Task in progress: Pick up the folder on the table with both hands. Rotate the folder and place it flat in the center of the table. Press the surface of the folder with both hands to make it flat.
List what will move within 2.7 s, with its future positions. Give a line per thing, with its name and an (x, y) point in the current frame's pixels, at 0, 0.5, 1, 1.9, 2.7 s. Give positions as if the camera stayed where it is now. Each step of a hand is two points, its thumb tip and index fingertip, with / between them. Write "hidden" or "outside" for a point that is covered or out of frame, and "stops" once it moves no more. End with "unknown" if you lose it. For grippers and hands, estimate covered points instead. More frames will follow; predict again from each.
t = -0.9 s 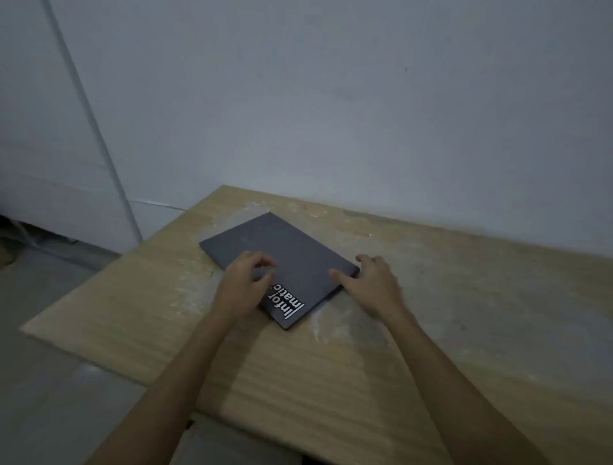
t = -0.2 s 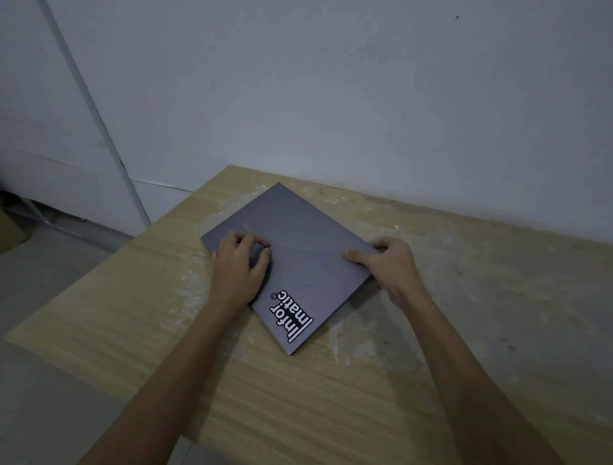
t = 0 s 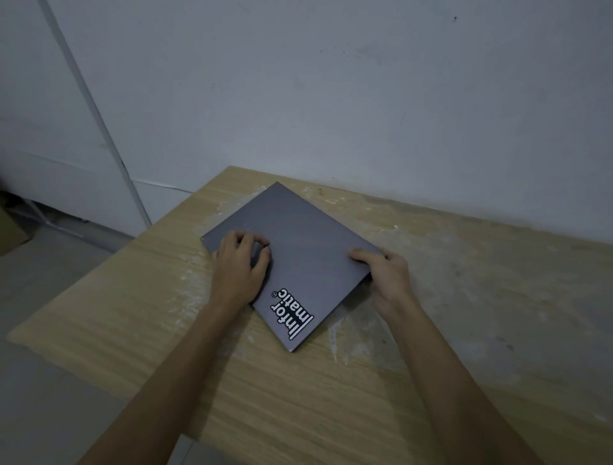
gray laptop-like folder with sticker: (288, 259) (307, 256) (343, 268) (477, 303) (489, 306)
left hand: (265, 251)/(261, 246) (267, 230)/(254, 214) (287, 225)/(278, 213) (410, 254)/(389, 245) (446, 341)/(429, 289)
right hand: (347, 252)/(355, 251) (386, 231)/(383, 230) (421, 232)/(415, 232) (559, 261)/(561, 279) (489, 352)/(503, 303)

